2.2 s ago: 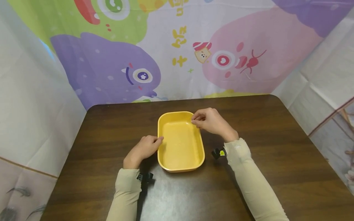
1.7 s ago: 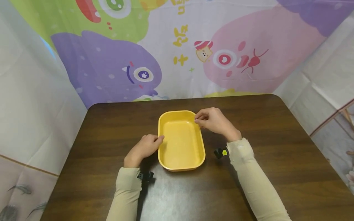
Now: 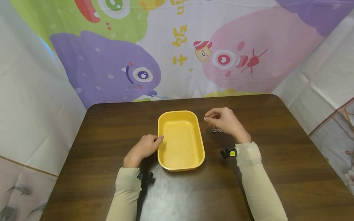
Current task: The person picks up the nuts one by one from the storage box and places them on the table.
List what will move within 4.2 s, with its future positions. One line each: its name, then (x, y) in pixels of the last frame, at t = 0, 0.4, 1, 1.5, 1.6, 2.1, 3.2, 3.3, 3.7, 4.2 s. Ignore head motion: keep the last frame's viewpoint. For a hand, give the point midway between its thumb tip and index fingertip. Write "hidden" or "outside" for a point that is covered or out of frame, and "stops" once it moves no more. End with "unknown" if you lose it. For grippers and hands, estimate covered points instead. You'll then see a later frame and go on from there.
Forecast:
small silver nut: (205, 118) (208, 118) (211, 117) (215, 117) (216, 117) (219, 118) (221, 119) (221, 119) (222, 119) (224, 119)
right hand: (202, 119) (204, 118) (208, 117) (212, 118) (212, 118) (215, 119) (217, 120) (218, 120) (218, 120) (221, 120)

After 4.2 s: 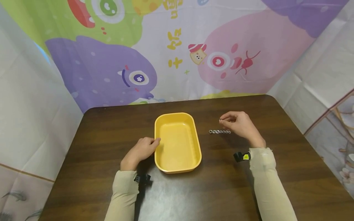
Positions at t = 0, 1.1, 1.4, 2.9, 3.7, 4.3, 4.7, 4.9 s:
small silver nut: (220, 120) (226, 123) (225, 123) (229, 126) (234, 128) (236, 129) (234, 131) (233, 132)
right hand: (216, 121) (222, 123) (221, 123) (224, 126) (229, 128) (232, 129) (230, 131) (229, 132)

